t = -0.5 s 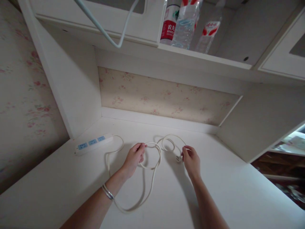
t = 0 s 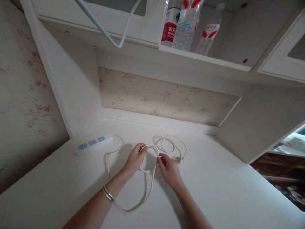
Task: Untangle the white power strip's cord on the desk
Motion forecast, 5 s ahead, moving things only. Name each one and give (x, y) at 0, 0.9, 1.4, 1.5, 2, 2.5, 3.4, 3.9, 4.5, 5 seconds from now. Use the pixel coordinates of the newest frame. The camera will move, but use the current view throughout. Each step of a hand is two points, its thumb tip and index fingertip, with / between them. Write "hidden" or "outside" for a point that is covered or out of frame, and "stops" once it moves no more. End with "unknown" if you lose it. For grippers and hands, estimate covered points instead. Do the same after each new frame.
white power strip cord with plug: (155, 163) (160, 161) (162, 156) (163, 155) (162, 158) (166, 167) (170, 163) (162, 169) (162, 171) (167, 174)
left hand: (147, 147)/(148, 147) (138, 142)/(137, 145) (135, 141)/(132, 143) (135, 140)/(132, 143) (133, 141)/(132, 145) (143, 150)/(143, 153) (144, 146)/(147, 149) (143, 146)/(145, 150) (138, 147)/(141, 146) (140, 148)/(139, 145)
right hand: (159, 158)/(157, 156) (191, 159)/(187, 162) (210, 156)/(215, 161) (213, 153)/(219, 162) (211, 154)/(209, 152) (196, 163)/(188, 149) (170, 129)/(170, 130) (173, 110)/(175, 120) (209, 90)/(207, 103) (231, 98)/(227, 102)

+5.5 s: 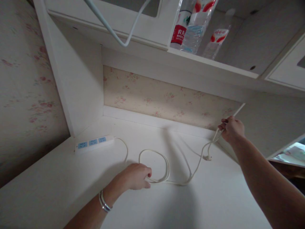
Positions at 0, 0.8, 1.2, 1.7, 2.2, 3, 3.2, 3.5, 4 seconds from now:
white power strip with blue sockets: (94, 144) (94, 144) (94, 144) (100, 143) (104, 146) (161, 178) (149, 163) (142, 163) (142, 171)
white power strip cord with plug: (169, 181) (166, 185) (167, 185) (175, 188) (164, 184) (184, 190) (183, 190) (182, 190) (170, 187)
left hand: (150, 186)/(150, 179) (143, 145)/(143, 148) (145, 151)/(147, 151) (113, 150)/(116, 138) (109, 152)/(109, 147) (168, 182)/(168, 175) (157, 160)/(156, 156) (150, 162)/(149, 157) (146, 180)/(145, 174)
right hand: (230, 116)/(229, 119) (194, 137)/(192, 135) (154, 156)/(149, 143) (137, 167)/(138, 164) (162, 148)/(160, 151) (164, 147)/(158, 154) unknown

